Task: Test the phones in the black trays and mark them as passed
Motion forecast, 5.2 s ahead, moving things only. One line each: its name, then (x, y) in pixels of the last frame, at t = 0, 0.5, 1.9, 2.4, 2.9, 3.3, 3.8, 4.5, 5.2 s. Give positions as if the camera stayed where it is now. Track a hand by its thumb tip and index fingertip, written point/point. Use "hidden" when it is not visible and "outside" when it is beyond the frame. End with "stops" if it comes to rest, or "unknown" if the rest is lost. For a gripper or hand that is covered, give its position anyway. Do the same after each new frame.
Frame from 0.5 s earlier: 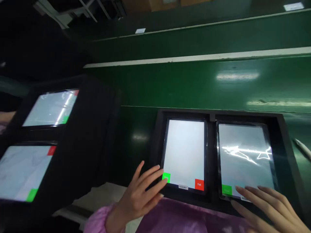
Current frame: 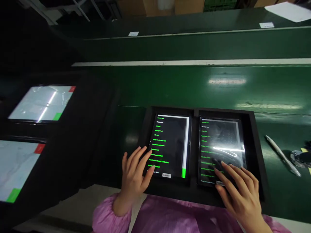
left hand: (149, 165)/(153, 151) (146, 149)/(148, 135) (168, 119)/(164, 118) (168, 118)/(163, 120) (165, 116)/(161, 120) (158, 118)/(159, 121) (135, 185)/(143, 174) (153, 132)/(157, 126) (154, 126)/(160, 123)
right hand: (221, 178)/(213, 167) (232, 158)/(229, 141) unknown

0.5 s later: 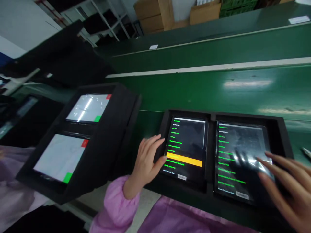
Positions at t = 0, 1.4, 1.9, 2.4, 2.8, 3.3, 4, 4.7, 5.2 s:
left hand: (164, 151)/(166, 138) (184, 123)/(180, 122) (185, 122)/(179, 124) (182, 120)/(177, 124) (175, 122)/(175, 125) (153, 184)/(161, 175) (170, 135)/(173, 129) (171, 129)/(176, 127) (169, 128)/(174, 126)

